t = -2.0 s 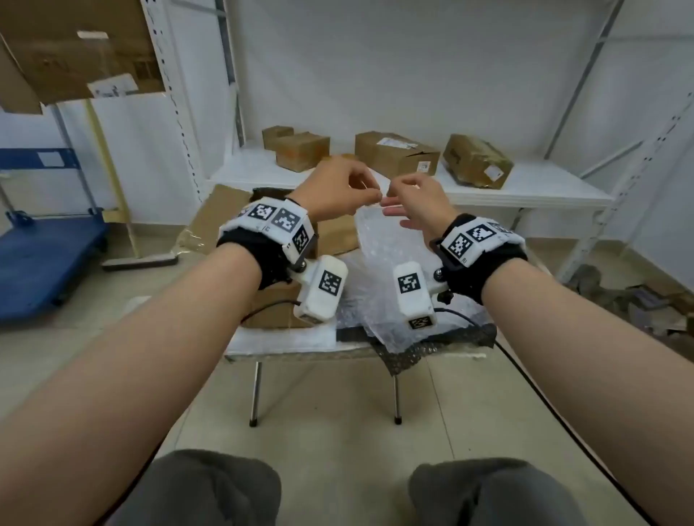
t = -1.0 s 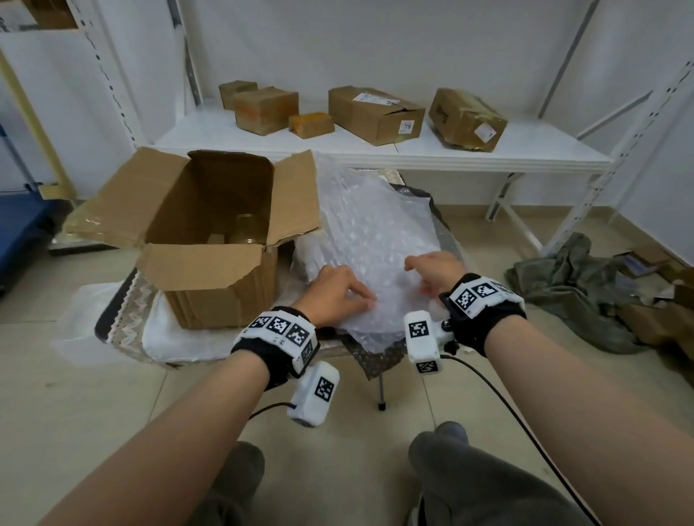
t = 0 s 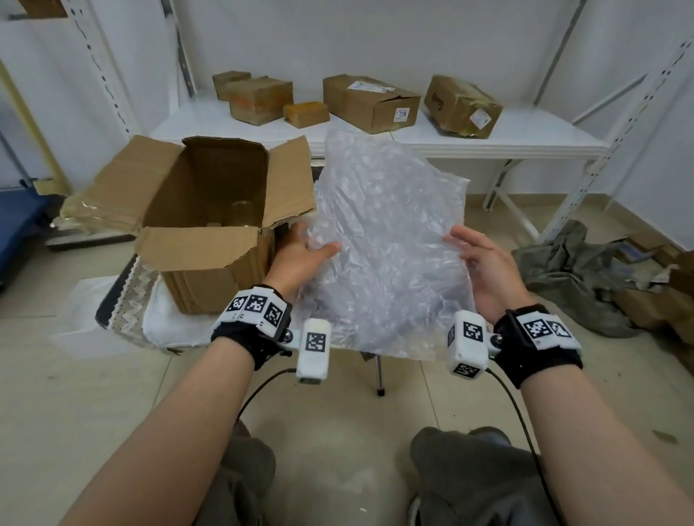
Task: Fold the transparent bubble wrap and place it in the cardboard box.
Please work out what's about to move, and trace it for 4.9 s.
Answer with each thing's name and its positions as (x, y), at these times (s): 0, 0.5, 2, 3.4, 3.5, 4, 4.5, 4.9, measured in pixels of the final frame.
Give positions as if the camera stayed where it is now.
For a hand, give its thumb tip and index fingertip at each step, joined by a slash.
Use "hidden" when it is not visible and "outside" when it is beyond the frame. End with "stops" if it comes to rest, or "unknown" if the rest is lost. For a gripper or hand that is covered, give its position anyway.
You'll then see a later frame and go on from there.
transparent bubble wrap sheet: (387, 249) (403, 270) (412, 281) (417, 257) (418, 245) (416, 255) (408, 283) (418, 294)
left hand: (340, 240)/(310, 221) (334, 253)/(350, 241) (337, 237)/(338, 240) (336, 244)/(344, 232) (332, 242)/(342, 230) (383, 251)/(377, 251) (374, 281)/(380, 264) (371, 285)/(380, 261)
right hand: (460, 257)/(449, 234) (477, 280)/(474, 262) (476, 294)/(462, 277) (480, 279)/(467, 261) (482, 273)/(466, 269) (455, 275)/(450, 262) (477, 258)/(444, 267) (456, 287)/(443, 272)

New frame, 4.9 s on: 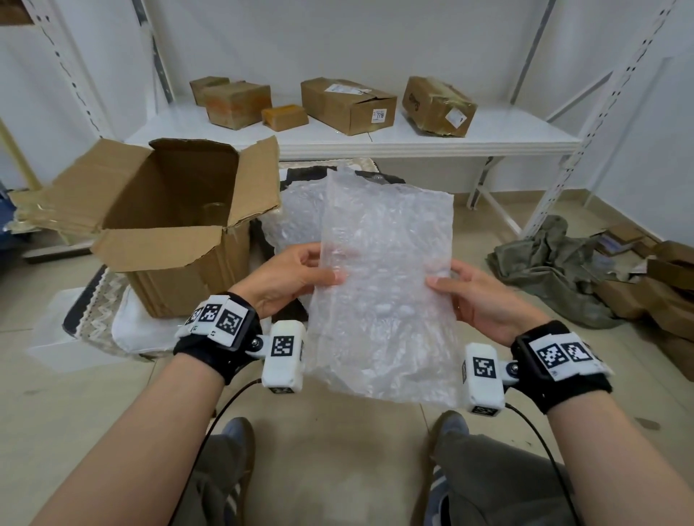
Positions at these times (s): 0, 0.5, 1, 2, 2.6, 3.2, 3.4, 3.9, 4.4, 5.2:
transparent bubble wrap sheet: (385, 287) (377, 302) (378, 288) (378, 291) (370, 282) (375, 225) (298, 114) (209, 94) (211, 178) (220, 189)
yellowish glass jar: (214, 215) (214, 215) (214, 215) (214, 215) (214, 215) (214, 215) hidden hidden hidden (193, 226)
left hand: (342, 281)/(352, 258) (318, 271)/(319, 265) (335, 252)/(338, 234) (337, 249)/(335, 245) (330, 246)/(321, 248) (342, 187)/(336, 159) (233, 100)/(223, 77) (160, 120)/(146, 133) (187, 201)/(177, 194) (181, 213)/(186, 205)
right hand: (427, 281)/(415, 267) (439, 264)/(420, 277) (454, 239)/(428, 241) (427, 273)/(427, 273) (433, 249)/(408, 252) (417, 209)/(415, 183) (391, 88)/(366, 110) (222, 107)/(235, 99) (202, 157)/(220, 161) (212, 178)/(225, 168)

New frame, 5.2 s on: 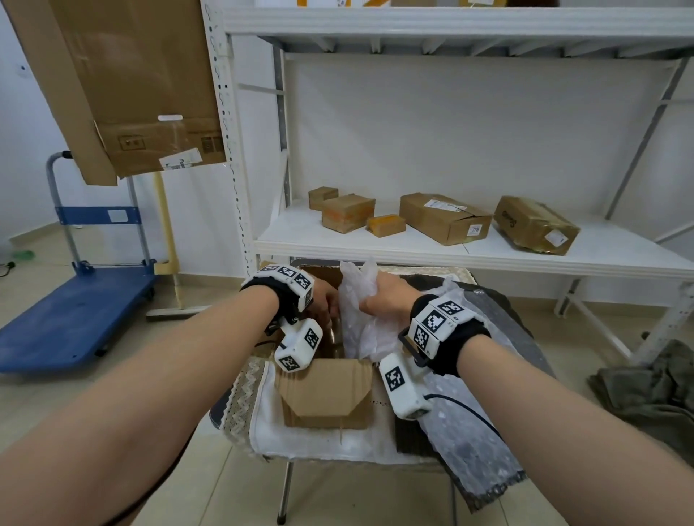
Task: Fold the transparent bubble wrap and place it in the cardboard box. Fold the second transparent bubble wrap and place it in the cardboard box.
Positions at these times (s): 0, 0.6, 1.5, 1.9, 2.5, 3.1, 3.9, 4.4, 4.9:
transparent bubble wrap sheet: (363, 311) (352, 311) hidden hidden hidden (358, 345) (336, 336) (321, 331) (321, 331)
transparent bubble wrap sheet: (461, 401) (461, 401) (461, 401) (461, 401) (461, 401) (461, 401) (461, 401) (461, 401) (488, 374)
yellowish glass jar: (332, 338) (322, 318) (338, 330) (341, 338) (342, 330) stops
left hand: (324, 326)/(328, 318) (317, 282)/(321, 282) (326, 309)/(331, 310) (336, 327)/(341, 315) (321, 347)/(316, 343) (341, 357)/(351, 359) (488, 342)/(477, 349) (471, 402)/(453, 360) (456, 426)/(454, 370)
right hand: (361, 303)/(368, 292) (350, 308)/(365, 305) (360, 309)/(355, 291) (360, 327)/(351, 336) (374, 331)/(361, 344) (368, 329)/(358, 341) (494, 331)/(497, 327) (512, 386)/(519, 366) (495, 363)/(520, 378)

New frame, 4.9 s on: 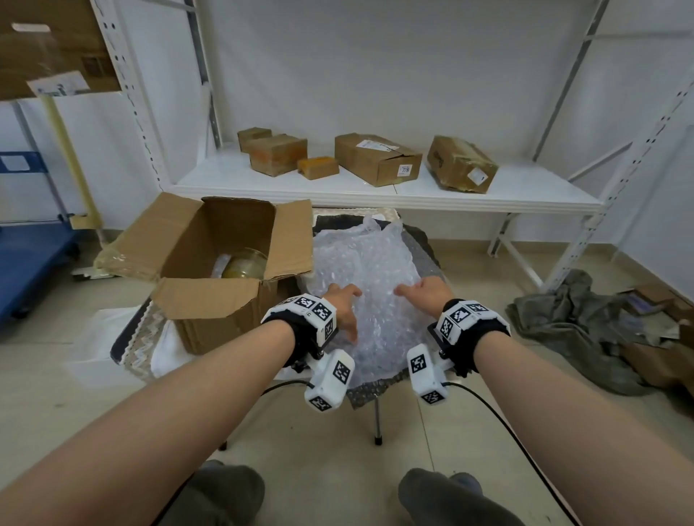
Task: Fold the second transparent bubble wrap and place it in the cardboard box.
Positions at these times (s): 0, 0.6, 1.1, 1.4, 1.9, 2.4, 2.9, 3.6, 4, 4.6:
transparent bubble wrap sheet: (374, 293) (405, 267) (410, 268) (383, 235) (367, 246) (351, 257) (349, 253) (356, 239) (364, 253) (356, 274)
left hand: (352, 343)/(358, 297) (389, 274)/(358, 281) (371, 217)/(367, 232) (328, 215)/(334, 216) unknown
right hand: (393, 287)/(412, 298) (424, 278)/(426, 279) (453, 225)/(452, 231) (434, 236)/(427, 232) unknown

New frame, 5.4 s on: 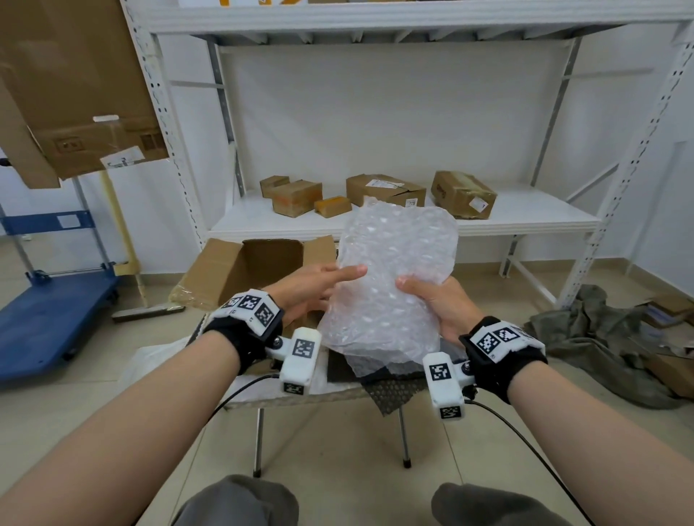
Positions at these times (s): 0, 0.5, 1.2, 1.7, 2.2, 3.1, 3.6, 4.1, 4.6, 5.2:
transparent bubble wrap sheet: (388, 280) (386, 258) (369, 284) (336, 256) (270, 242) (267, 287) (266, 309) hidden hidden hidden
left hand: (367, 268)/(363, 273) (351, 279)/(362, 273) (329, 237)/(357, 261) (309, 271)/(310, 245) (252, 271)/(244, 266) unknown
right hand: (396, 283)/(398, 270) (405, 284)/(396, 262) (399, 269)/(384, 261) (393, 228)/(362, 240) (292, 261)/(304, 219) unknown

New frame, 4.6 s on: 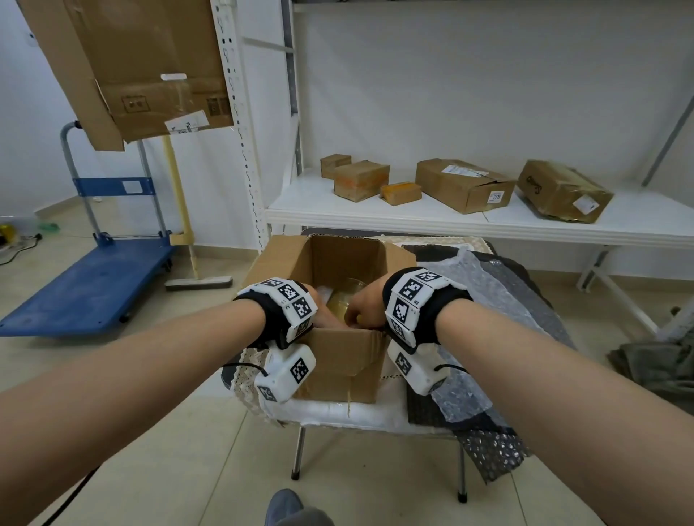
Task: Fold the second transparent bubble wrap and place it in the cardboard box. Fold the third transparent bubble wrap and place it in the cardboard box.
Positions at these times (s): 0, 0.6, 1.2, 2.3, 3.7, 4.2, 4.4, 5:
transparent bubble wrap sheet: (486, 304) (486, 304) (486, 304) (506, 333) (514, 383) (524, 360) (519, 400) (535, 403)
right hand: (360, 320)/(361, 324) (365, 318)/(357, 325) (476, 241)/(470, 244) (580, 357)/(578, 363) (582, 378)/(576, 373) (590, 383)/(585, 374) (591, 385)/(572, 373) (638, 396)/(608, 385)

